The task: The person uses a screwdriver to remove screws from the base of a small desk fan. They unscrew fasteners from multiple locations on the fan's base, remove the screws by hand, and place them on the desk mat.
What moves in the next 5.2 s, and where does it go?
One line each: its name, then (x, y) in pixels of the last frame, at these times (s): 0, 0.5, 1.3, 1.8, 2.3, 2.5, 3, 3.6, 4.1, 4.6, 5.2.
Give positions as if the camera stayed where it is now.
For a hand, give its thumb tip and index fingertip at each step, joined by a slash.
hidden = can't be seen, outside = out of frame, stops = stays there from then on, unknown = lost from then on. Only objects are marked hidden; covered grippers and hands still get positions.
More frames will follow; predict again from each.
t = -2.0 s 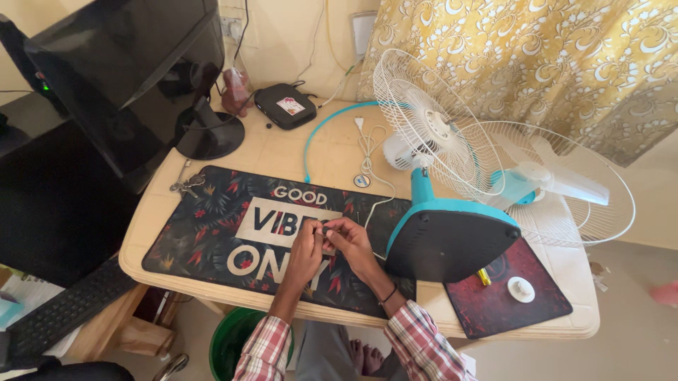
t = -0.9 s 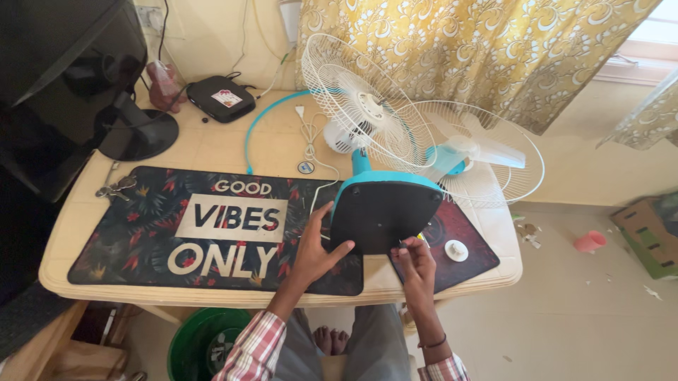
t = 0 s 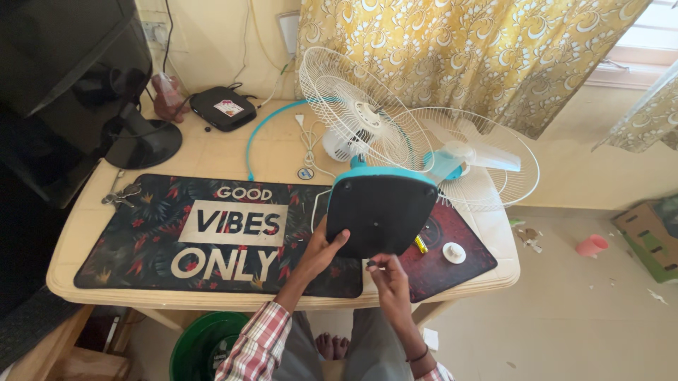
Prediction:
teal and white desk fan with black base: (374, 175) (364, 157) (364, 155) (367, 157) (368, 158) (369, 159) (372, 155) (356, 145) stops
small screw with black rubber foot: (371, 262) (357, 253) (344, 239) (344, 238) (346, 236) (346, 237) (342, 233) (334, 220) (333, 220) hidden hidden
left hand: (348, 230)/(343, 211) (341, 203)/(344, 195) (346, 205)/(347, 196) (344, 203)/(346, 200) (344, 205)/(347, 201) (344, 205)/(345, 199) (343, 204)/(349, 196) (329, 192)/(339, 185) (327, 192)/(336, 183) (338, 223)/(339, 189) (340, 217)/(339, 188)
right hand: (372, 267)/(373, 263) (359, 258)/(362, 253) (347, 245)/(348, 236) (348, 243)/(349, 235) (350, 240)/(353, 236) (348, 239)/(353, 238) (348, 233)/(356, 237) (368, 243)/(372, 246) (412, 245)/(423, 241) (415, 247)/(422, 247) (423, 259)/(431, 251)

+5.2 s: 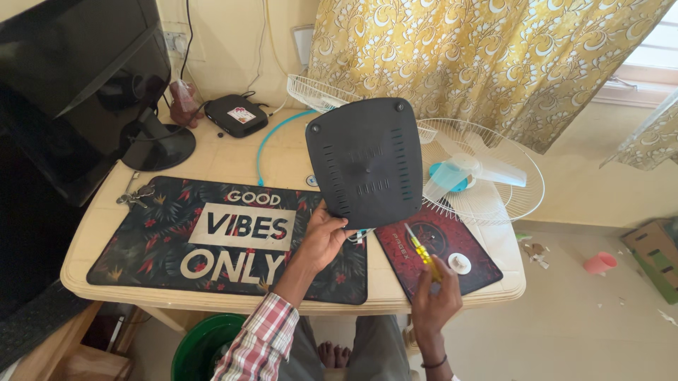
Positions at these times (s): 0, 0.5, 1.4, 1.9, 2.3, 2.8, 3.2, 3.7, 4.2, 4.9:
yellow-handled screwdriver: (422, 252) (371, 259) (364, 251) (360, 251) (358, 250) (361, 251) (362, 252) (367, 253) (361, 251) (368, 254)
left hand: (346, 221)/(346, 193) (346, 219)/(345, 195) (347, 222)/(346, 196) (349, 221)/(349, 196) (345, 209)/(348, 196) (345, 202)/(352, 191) stops
right hand: (427, 266)/(435, 258) (376, 270)/(381, 259) (371, 266)/(375, 253) (358, 263)/(366, 251) (356, 263)/(365, 254) (364, 264)/(369, 252) (362, 265)/(368, 255) (366, 259)/(373, 249) (364, 270)/(369, 260) (364, 265)/(381, 251)

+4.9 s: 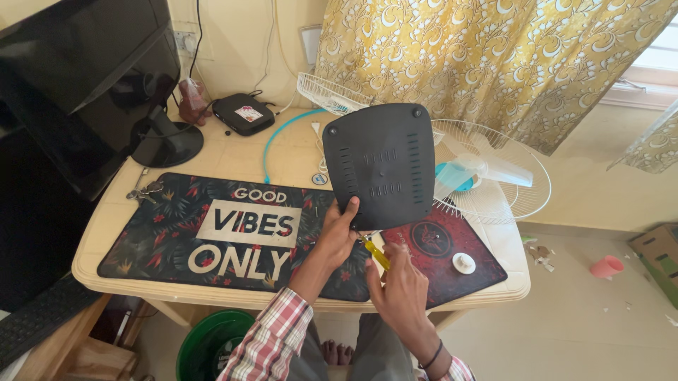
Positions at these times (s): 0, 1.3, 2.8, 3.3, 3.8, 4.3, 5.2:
right hand: (370, 262)/(387, 249) (388, 266)/(392, 252) (370, 266)/(378, 252) (370, 268)/(382, 261) (369, 262)/(380, 260) (372, 261)/(384, 253) (367, 259)/(385, 268)

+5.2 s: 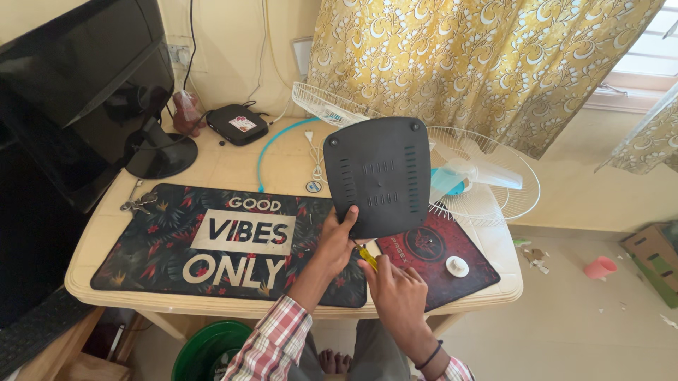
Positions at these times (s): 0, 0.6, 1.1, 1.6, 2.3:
right hand: (361, 265)/(379, 273) (381, 270)/(381, 256) (377, 270)/(376, 253) (367, 271)/(373, 258) (368, 268)/(373, 259)

